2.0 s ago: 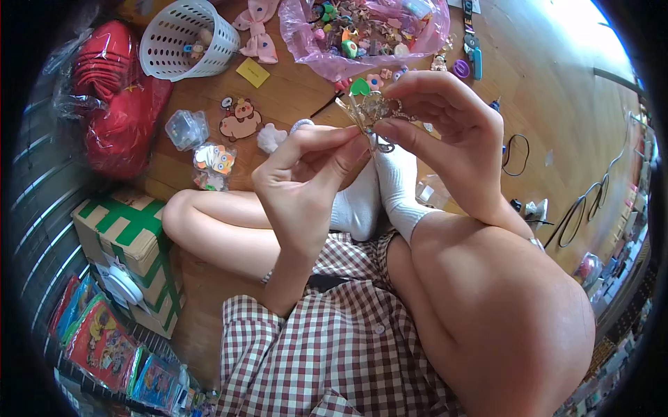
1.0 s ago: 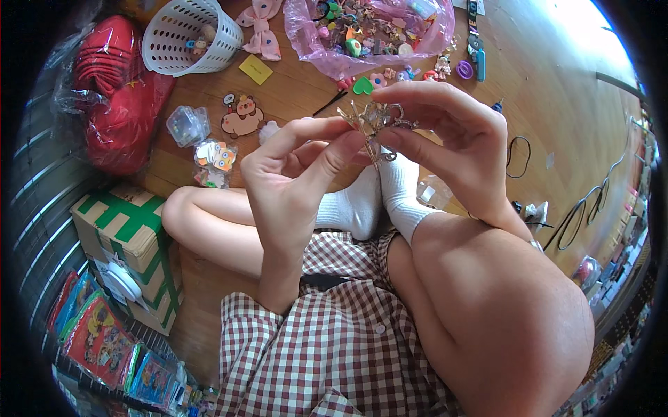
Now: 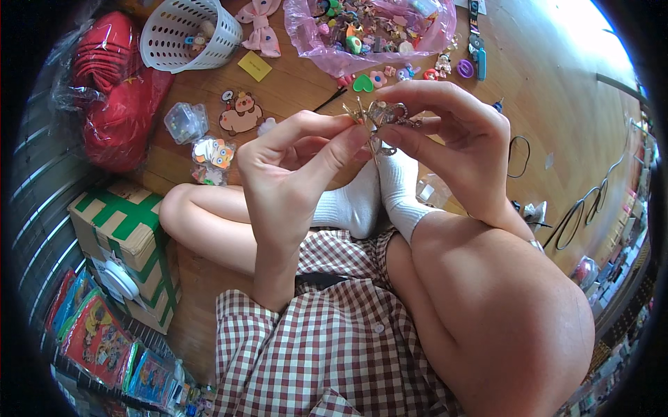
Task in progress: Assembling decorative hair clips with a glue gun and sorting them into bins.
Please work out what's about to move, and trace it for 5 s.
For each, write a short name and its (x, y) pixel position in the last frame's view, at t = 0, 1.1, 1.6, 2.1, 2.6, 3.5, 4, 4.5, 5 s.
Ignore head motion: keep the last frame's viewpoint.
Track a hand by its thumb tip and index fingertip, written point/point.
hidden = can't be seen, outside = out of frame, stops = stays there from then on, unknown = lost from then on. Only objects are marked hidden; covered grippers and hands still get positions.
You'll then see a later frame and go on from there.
gold rhinestone tiara hair clip: (379, 121) (348, 209) (356, 227) (344, 112) (341, 124) (360, 133) (375, 152) (377, 172) (321, 196)
blue hot glue gun: (499, 106) (499, 106) (499, 106) (499, 106) (499, 106) (499, 106) (499, 106) (499, 106) (490, 126)
left hand: (354, 133)/(354, 118) (335, 180)/(357, 187) (343, 189)/(370, 214) (310, 142)/(344, 154) (307, 142)/(318, 129) (359, 142)/(347, 129) (362, 160)/(359, 141) (351, 188)/(368, 180) (324, 249)/(333, 231)

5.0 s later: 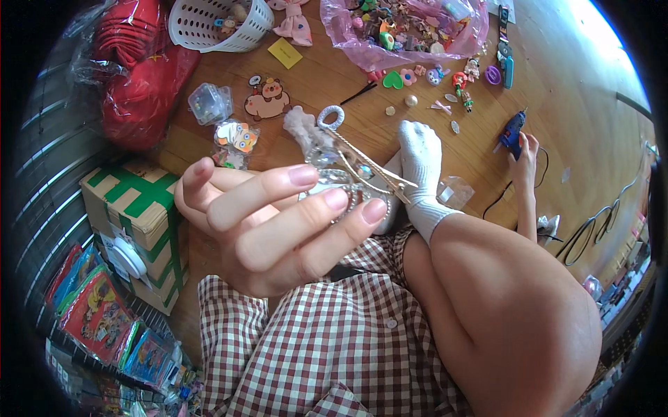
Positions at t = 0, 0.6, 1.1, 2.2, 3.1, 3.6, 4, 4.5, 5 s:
gold rhinestone tiara hair clip: (353, 182) (329, 178) (350, 174) (354, 158) (343, 105) (346, 100) (349, 96) (289, 78) (323, 82)
blue hot glue gun: (514, 133) (589, 192) (529, 209) (506, 202) (481, 178) (478, 175) (475, 172) (527, 136) (528, 158)
left hand: (352, 237)/(361, 220) (343, 249)/(359, 232) (353, 260)/(370, 231) (361, 234)/(368, 215) (333, 117)/(306, 103) (343, 122)/(304, 118) (344, 115)/(305, 111) (291, 97)/(284, 76) (315, 86)/(320, 79)
right hand: (481, 129)/(488, 103) (502, 209)/(492, 133) (502, 260)/(516, 171) (478, 210)/(503, 160) (457, 199)/(490, 143) unknown

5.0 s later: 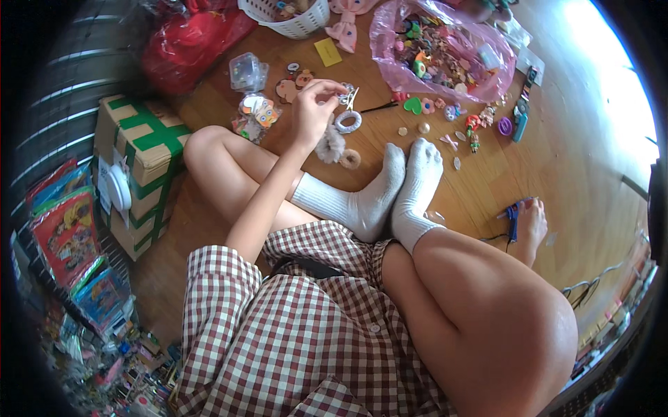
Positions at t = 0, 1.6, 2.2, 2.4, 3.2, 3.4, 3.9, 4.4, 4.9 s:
gold rhinestone tiara hair clip: (345, 98) (348, 79) (345, 100) (344, 96) (387, 48) (401, 41) (361, 99) (344, 95) (342, 92)
left hand: (337, 99)/(344, 94) (334, 91)/(331, 84) (330, 118)/(328, 111) (321, 122)/(318, 114) (304, 120)/(297, 107) (312, 135)/(311, 123) (346, 118)/(337, 115) (332, 110)/(325, 111) (259, 70)/(235, 67)
right hand: (508, 189)/(515, 179) (409, 158)/(413, 157) (424, 185)/(424, 172) (391, 147)/(389, 116) (375, 78)/(384, 52) (386, 66)/(393, 45) (363, 130)/(367, 106) (423, 115)/(428, 117) (409, 127)/(416, 129)

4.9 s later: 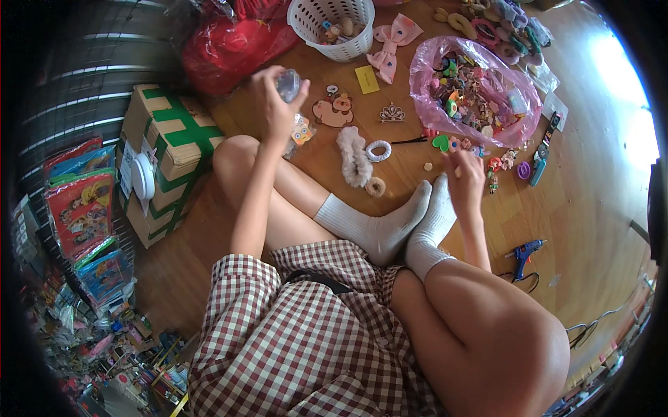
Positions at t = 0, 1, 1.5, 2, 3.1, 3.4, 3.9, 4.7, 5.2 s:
small clear box of pastel beads: (287, 84) (365, 164) (406, 162) (413, 160) (408, 161) (408, 161) (409, 161) stops
small clear box of dark trinkets: hidden (283, 90) (280, 87) (343, 113) (287, 83) (292, 86) stops
left hand: (313, 80)/(290, 74) (374, 173)/(361, 136) (294, 95)/(270, 82) (350, 136)/(304, 101) (297, 94)/(274, 72) (296, 119)/(267, 100) (309, 152)/(291, 127) (385, 141)/(388, 116) (429, 105)/(440, 80)
right hand: (448, 158)/(453, 160) (385, 156)/(381, 148) (413, 164)/(419, 151) (422, 163)/(429, 152) (417, 170)/(419, 162) (421, 170)/(422, 162) (423, 171)/(424, 162) (480, 144)/(480, 136) (467, 132)/(469, 111)

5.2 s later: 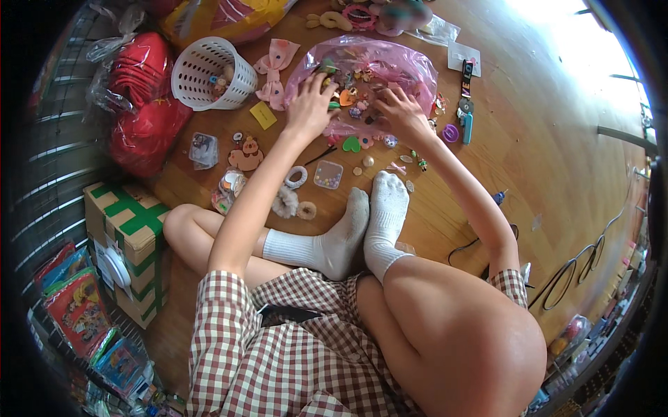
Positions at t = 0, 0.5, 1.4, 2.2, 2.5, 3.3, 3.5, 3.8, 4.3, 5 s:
small mint green ring: hidden hidden hidden (361, 118) (364, 138) (330, 181) (339, 172) (347, 174) (352, 184) (329, 154)
left hand: (335, 110)/(335, 82) (332, 128)/(359, 115) (319, 231)/(345, 222) (350, 115)/(357, 114) (362, 140)/(360, 134) (324, 173)/(334, 180) (331, 176)/(341, 181) (331, 175)/(344, 181) (342, 181)/(351, 188) (328, 162)/(337, 158)
right hand: (381, 119)/(374, 99) (396, 92)/(403, 82) (357, 109)/(358, 90) (381, 117)/(368, 115) (376, 145)/(369, 140) (371, 158)/(363, 169) (348, 180)/(347, 175) (353, 179)/(349, 174) (357, 185)/(356, 182) (366, 105)/(370, 96)

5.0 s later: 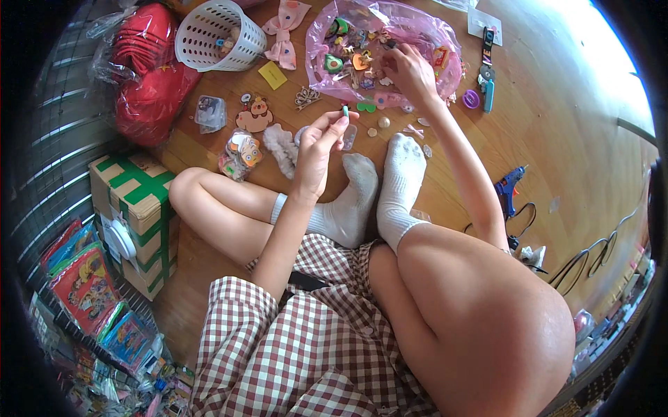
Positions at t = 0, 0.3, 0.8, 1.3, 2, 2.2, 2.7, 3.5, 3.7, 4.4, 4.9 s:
blue hot glue gun: (508, 188) (508, 188) (508, 188) (508, 188) (508, 188) (508, 188) (508, 182) (545, 165) (512, 169) (500, 177) (498, 181)
small mint green ring: (345, 112) (346, 112) (358, 111) (367, 122) (371, 123) (384, 138) (382, 131) (383, 136) (404, 139) (419, 150) (418, 149)
small red charm: hidden (399, 70) (369, 124) (365, 131) (379, 131) (437, 131) (472, 147) stops
left hand: (344, 119)/(354, 116) (349, 120)/(359, 116) (357, 123)/(362, 118) (367, 142)/(368, 134) (366, 132)/(373, 131) (373, 131)/(379, 127) (377, 138)/(375, 127) (377, 146)/(368, 133) (392, 157)/(387, 141) (406, 168)/(380, 156) (407, 167)/(385, 159)
right hand: (386, 66)/(391, 58) (396, 71)/(399, 63) (378, 122)/(369, 111) (377, 134)/(376, 125) (381, 140)/(385, 123) (437, 139)/(445, 125) (503, 185)/(509, 175) (557, 180)/(531, 157) (532, 201)/(489, 161) (497, 204)/(484, 171) (483, 205)/(484, 173)

